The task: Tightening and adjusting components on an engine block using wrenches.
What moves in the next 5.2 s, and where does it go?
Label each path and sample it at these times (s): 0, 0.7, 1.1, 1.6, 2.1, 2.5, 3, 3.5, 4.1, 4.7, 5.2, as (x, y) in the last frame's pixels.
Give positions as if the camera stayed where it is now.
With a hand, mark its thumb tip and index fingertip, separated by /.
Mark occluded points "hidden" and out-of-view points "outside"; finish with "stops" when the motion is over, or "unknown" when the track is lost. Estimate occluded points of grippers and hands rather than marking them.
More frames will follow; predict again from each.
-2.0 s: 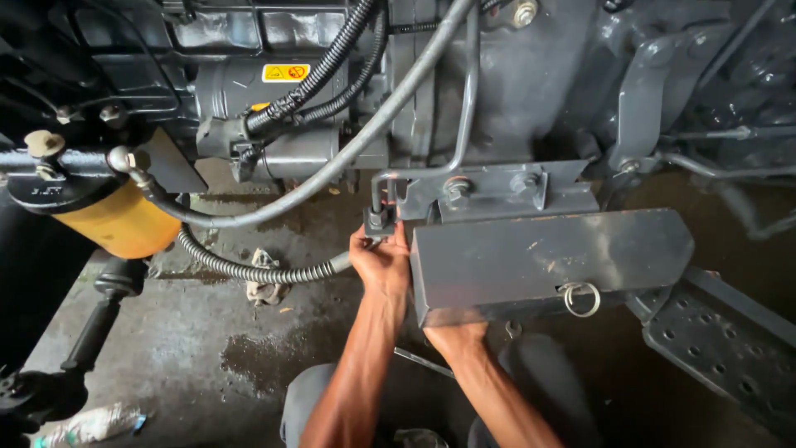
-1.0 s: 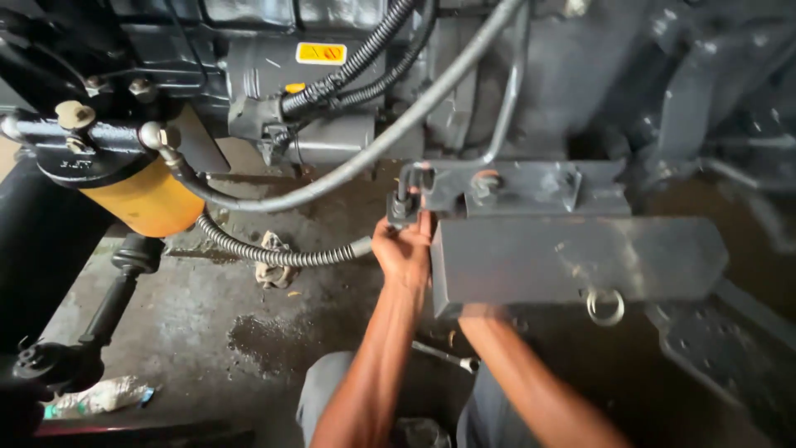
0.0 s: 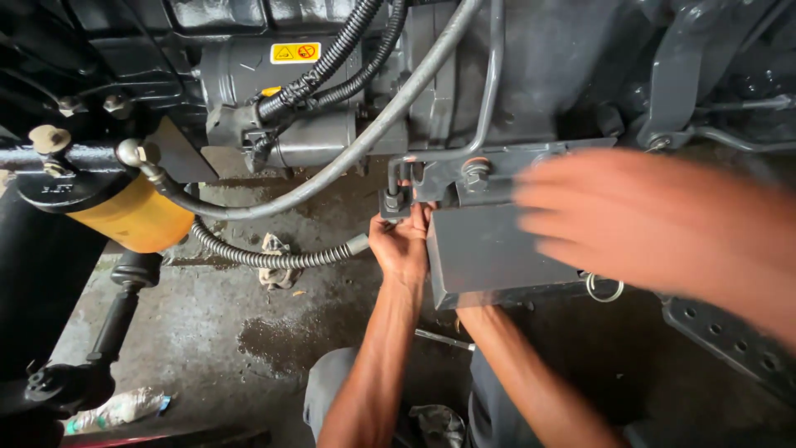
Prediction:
left hand: (387, 211)/(398, 187) (389, 212)/(400, 191) (391, 209)/(403, 187) (382, 205)/(396, 192) (358, 213)/(400, 198) (359, 210)/(405, 195) (376, 204)/(423, 196) (377, 197)/(429, 187) (377, 195)/(434, 193) (375, 203)/(435, 196) (366, 204)/(428, 197)
right hand: (444, 201)/(443, 194) (474, 209)/(484, 215) (490, 228)/(496, 228) (462, 215)/(469, 218) (487, 214)/(491, 205) (468, 211)/(476, 218) (511, 218)/(513, 212) (465, 200)/(462, 199) (475, 270)/(489, 278) (464, 196)/(466, 194) (521, 203)/(525, 191)

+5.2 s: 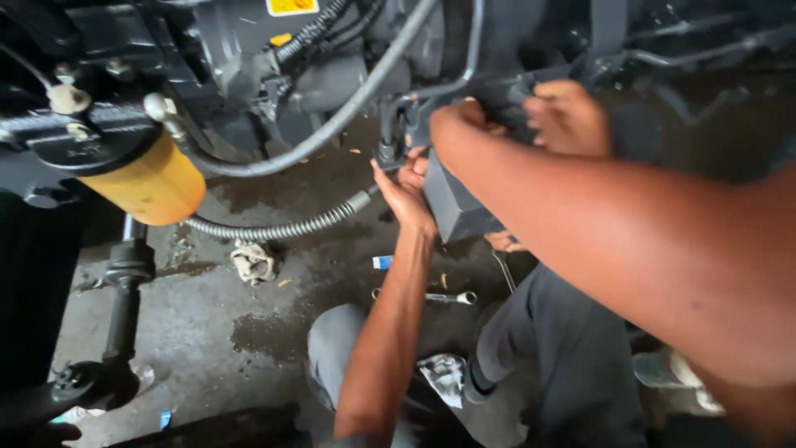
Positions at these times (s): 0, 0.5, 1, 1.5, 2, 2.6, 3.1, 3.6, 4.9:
left hand: (371, 160)/(428, 145) (374, 159)/(428, 148) (374, 163)/(428, 149) (369, 162)/(422, 150) (368, 162)/(422, 151) (363, 159)/(416, 146) (358, 158)/(411, 144) (373, 153)/(431, 138) (369, 157)/(426, 142)
right hand: (498, 150)/(498, 139) (482, 153)/(466, 140) (472, 158)/(468, 150) (460, 155)/(468, 154) (453, 146)/(468, 154) (467, 140)/(478, 134) (460, 129)/(446, 123) (428, 168)/(429, 170) (506, 69)/(463, 112)

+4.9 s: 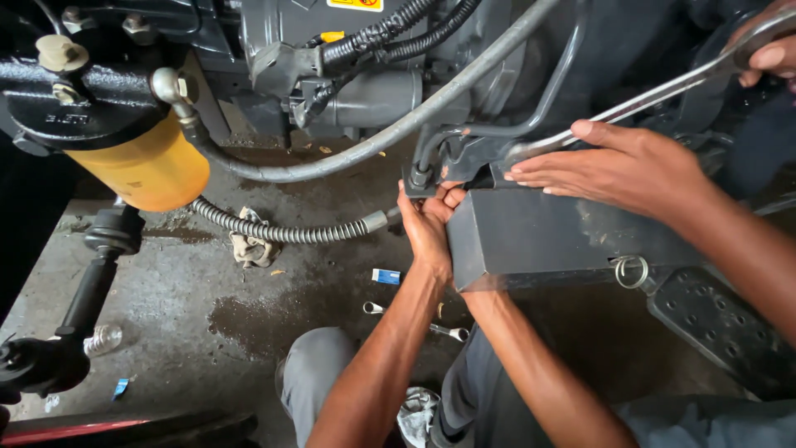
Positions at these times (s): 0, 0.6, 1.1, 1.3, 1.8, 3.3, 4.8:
left hand: (400, 181)/(466, 179) (401, 181)/(466, 181) (402, 180)/(469, 180) (401, 182)/(467, 181) (401, 182)/(468, 183) (403, 158)/(436, 146) (510, 208)/(520, 192)
right hand: (581, 125)/(520, 162) (587, 131)/(522, 169) (456, 201)/(436, 202) (443, 215)/(432, 210) (455, 208)/(442, 203) (487, 222)/(490, 223) (441, 342)/(431, 325)

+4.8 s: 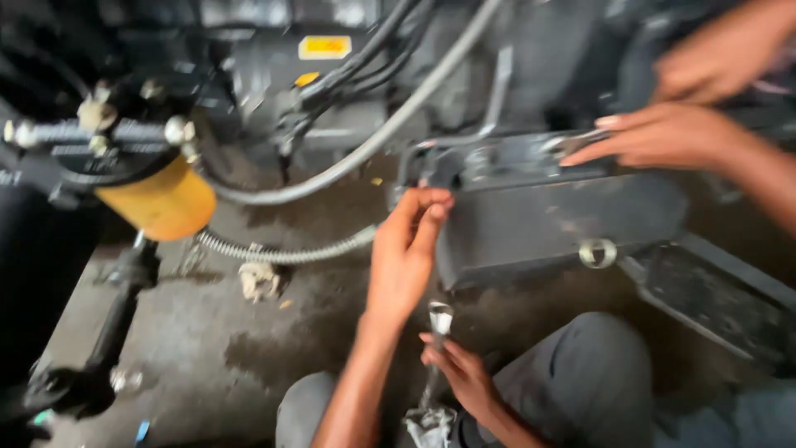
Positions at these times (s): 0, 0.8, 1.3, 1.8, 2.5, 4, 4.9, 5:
open-end steel wrench: (435, 357) (471, 392) (431, 329) hidden hidden hidden hidden hidden
white stained cloth: (429, 427) (429, 427) (429, 427) (442, 420) (491, 345) hidden hidden hidden
left hand: (441, 212)/(449, 201) (473, 204)/(476, 210) (422, 218)/(428, 237) unknown
right hand: (434, 350)/(425, 337) (477, 400)/(463, 403) (428, 334)/(431, 337) (439, 440)/(434, 431) (484, 283)/(466, 276) (473, 212)/(466, 209) (489, 205)/(470, 201) (487, 200)/(470, 197)

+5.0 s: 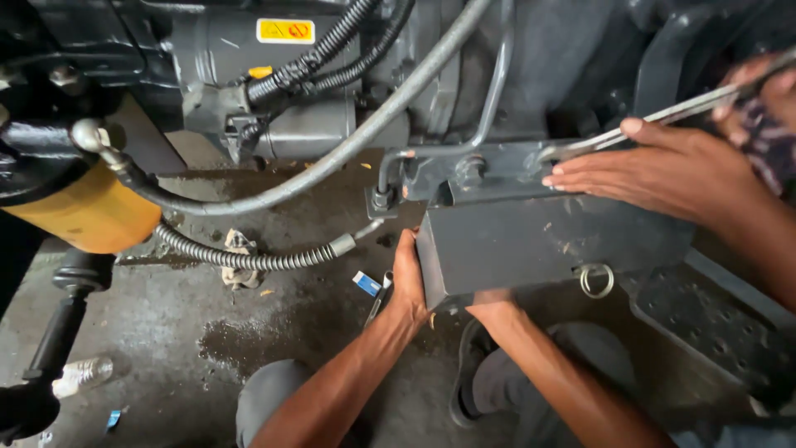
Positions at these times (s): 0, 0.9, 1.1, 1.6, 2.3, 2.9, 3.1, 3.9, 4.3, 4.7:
left hand: (413, 230)/(442, 228) (418, 231)/(439, 234) (414, 229)/(434, 232) (417, 226)/(437, 229) (413, 223)/(431, 208) (399, 207)/(427, 201) (392, 197)/(432, 201) (385, 193)/(432, 186) (406, 194)/(432, 202) (402, 189)/(435, 205)
right hand: (463, 229)/(445, 220) (455, 251)/(446, 239) (484, 239)/(466, 230) (493, 234)/(474, 227) (575, 236)/(545, 213) (461, 211)/(472, 221) (469, 206)/(478, 206) (451, 201)/(459, 207) (440, 169)/(463, 162) (490, 183)/(490, 178)

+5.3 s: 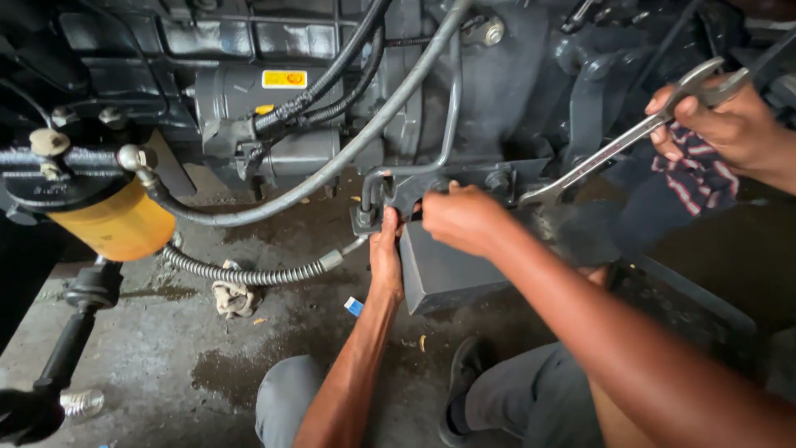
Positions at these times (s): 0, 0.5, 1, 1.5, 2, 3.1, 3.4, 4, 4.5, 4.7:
right hand: (456, 222)/(466, 220) (445, 223)/(453, 220) (413, 249)/(422, 244) (417, 240)/(427, 240) (453, 210)/(454, 187) (450, 209)/(457, 206) (433, 183)/(451, 178) (451, 207)/(466, 208) (444, 203)/(459, 199) (450, 202)/(458, 196)

